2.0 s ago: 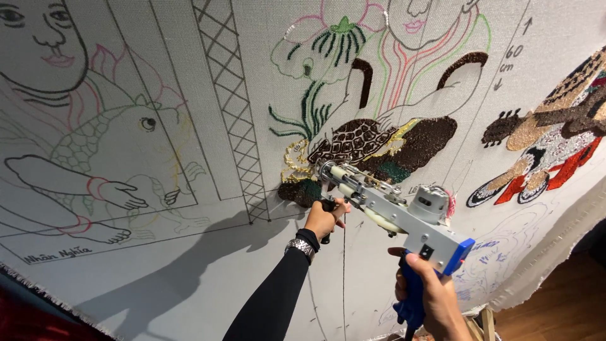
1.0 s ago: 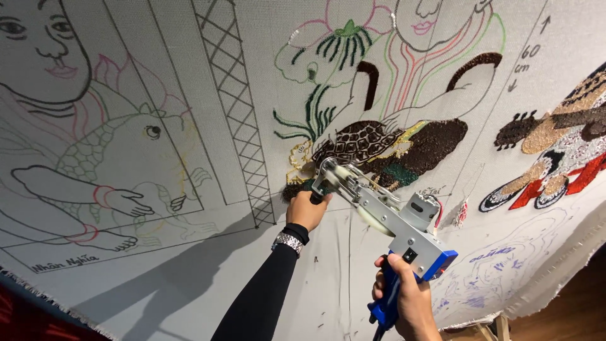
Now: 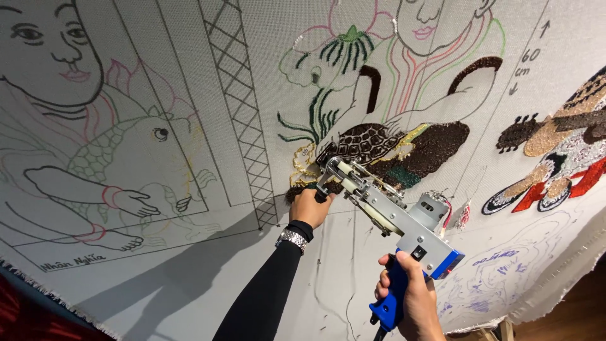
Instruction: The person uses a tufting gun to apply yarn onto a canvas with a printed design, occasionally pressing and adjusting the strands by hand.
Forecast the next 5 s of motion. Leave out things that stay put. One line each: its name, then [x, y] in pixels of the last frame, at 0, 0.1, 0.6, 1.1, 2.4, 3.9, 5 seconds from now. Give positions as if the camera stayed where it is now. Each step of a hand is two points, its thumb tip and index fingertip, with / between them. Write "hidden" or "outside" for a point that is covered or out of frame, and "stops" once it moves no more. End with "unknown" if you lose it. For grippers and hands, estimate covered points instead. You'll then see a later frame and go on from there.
silver and blue tufting gun: [396, 221] [396, 220] [401, 222] [448, 231] [466, 216] [461, 222] [458, 214]
left hand: [333, 195]/[325, 205] [332, 195]/[325, 205] [338, 197]/[328, 205] [380, 210]/[380, 215] [329, 172]/[319, 177] [352, 213]/[349, 207] [390, 214]/[388, 215]
right hand: [402, 253]/[384, 262] [400, 254]/[383, 263] [406, 259]/[387, 263] [476, 281]/[438, 272] [499, 262]/[462, 255] [495, 264]/[460, 257] [492, 258]/[456, 253]

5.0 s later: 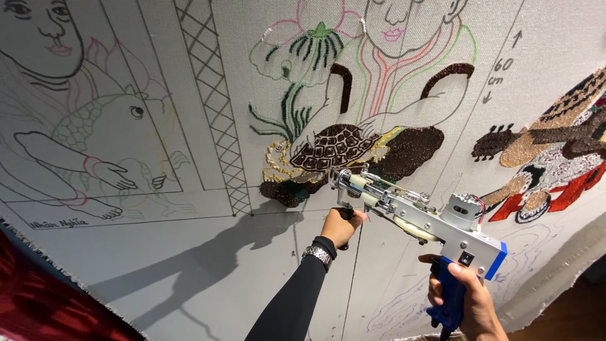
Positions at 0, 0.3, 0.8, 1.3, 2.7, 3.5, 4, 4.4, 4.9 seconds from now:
silver and blue tufting gun: [428, 222] [424, 221] [424, 219] [422, 219] [393, 217] [439, 227] [386, 233] [349, 233] [386, 230]
left hand: [365, 216]/[363, 218] [362, 218]/[361, 220] [369, 215]/[361, 221] [367, 214]/[358, 219] [346, 194]/[340, 203] [377, 209]/[379, 214] [326, 236]/[329, 235] [295, 248]/[298, 255] [327, 229]/[326, 232]
right hand: [452, 266]/[422, 259] [446, 265]/[419, 259] [446, 262]/[421, 256] [442, 260]/[419, 256] [392, 253]/[386, 260] [472, 276]/[441, 265] [433, 261]/[404, 258] [381, 250]/[382, 258] [416, 262]/[403, 268]

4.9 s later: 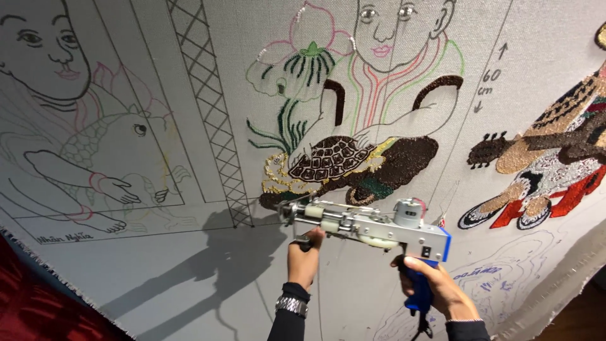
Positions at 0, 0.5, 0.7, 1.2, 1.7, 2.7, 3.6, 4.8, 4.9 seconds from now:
silver and blue tufting gun: [379, 230] [436, 226] [439, 225] [440, 225] [439, 224] [433, 221] [399, 222] [435, 223] [444, 224]
left hand: [322, 231]/[322, 234] [374, 215]/[373, 220] [379, 216]/[378, 221] [382, 216]/[379, 220] [384, 217]/[379, 219] [378, 212]/[372, 216] [356, 196]/[352, 212] [380, 209]/[379, 211] [385, 211]/[385, 215]
right hand: [408, 260]/[396, 267] [455, 262]/[443, 267] [457, 262]/[446, 267] [455, 258]/[448, 265] [454, 257]/[447, 265] [443, 254]/[440, 261] [393, 252]/[407, 245] [450, 259]/[442, 259] [459, 263]/[450, 262]

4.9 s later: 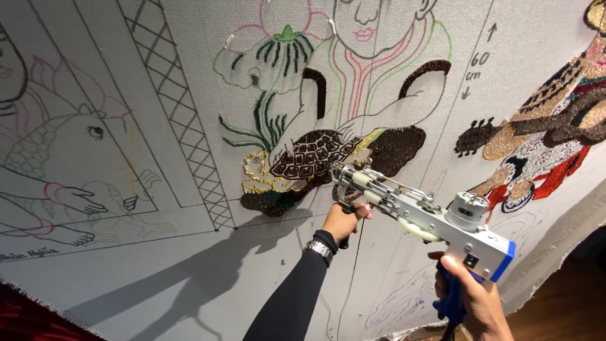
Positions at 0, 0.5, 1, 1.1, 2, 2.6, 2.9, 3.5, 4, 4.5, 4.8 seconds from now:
silver and blue tufting gun: [428, 219] [434, 222] [448, 221] [449, 221] [444, 222] [442, 223] [436, 222] [423, 220] [422, 220] [418, 217] [414, 215]
left hand: [368, 206]/[368, 210] [374, 212]/[366, 201] [327, 167]/[322, 168] [325, 167]/[322, 168] [325, 166]/[320, 166] [323, 180]/[321, 182] [332, 190]/[332, 185] [368, 212]/[362, 204] [365, 214]/[363, 217] stops
right hand: [445, 261]/[436, 259] [452, 264]/[441, 261] [463, 263]/[451, 262] [463, 263]/[452, 262] [460, 264]/[448, 262] [457, 264]/[446, 263] [452, 264]/[440, 262] [445, 261]/[431, 261] [442, 260]/[430, 262] [436, 256]/[426, 259] [431, 251]/[425, 256]

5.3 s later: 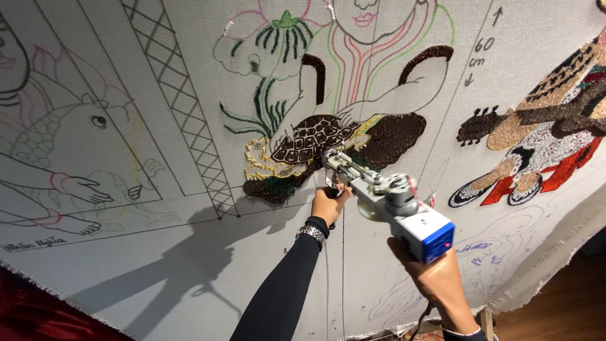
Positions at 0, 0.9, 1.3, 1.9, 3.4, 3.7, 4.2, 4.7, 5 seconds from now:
silver and blue tufting gun: [390, 205] [380, 202] [379, 202] [419, 204] [447, 204] [443, 203] [438, 204] stops
left hand: [350, 189]/[348, 193] [337, 178]/[329, 190] [335, 176]/[329, 191] [360, 192]/[363, 194] [385, 192]/[380, 196] [378, 196]/[375, 200] stops
right hand: [392, 240]/[404, 227] [376, 241]/[382, 248] [375, 242]/[381, 248] [436, 244]/[426, 242] [467, 244]/[447, 241] [458, 245]/[441, 243] [452, 244]/[435, 245] stops

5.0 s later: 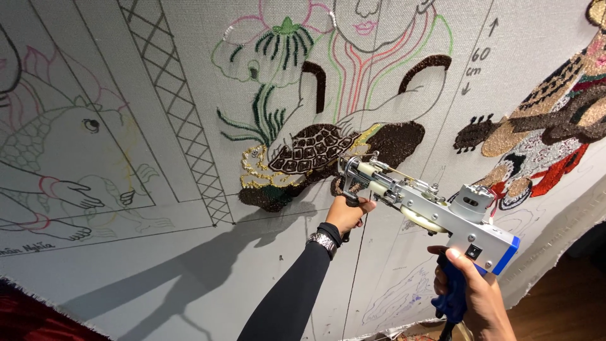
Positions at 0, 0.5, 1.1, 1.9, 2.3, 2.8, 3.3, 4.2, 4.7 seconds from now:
silver and blue tufting gun: [434, 211] [417, 206] [399, 202] [400, 198] [412, 201] [455, 207] [465, 209] [460, 211] [457, 213]
left hand: [375, 203]/[369, 207] [367, 195]/[362, 200] [349, 182]/[347, 187] [349, 177]/[346, 182] [358, 180]/[354, 189] [387, 191]/[384, 199] [338, 156]/[331, 158] [341, 164]/[336, 167] [338, 150]/[334, 151]
right hand: [450, 252]/[432, 252] [427, 244]/[426, 246] [399, 238]/[402, 248] [399, 233]/[401, 241] [418, 239]/[414, 237] [476, 251]/[453, 247] [485, 253]/[461, 250] [480, 255]/[456, 252] [477, 256]/[455, 254]

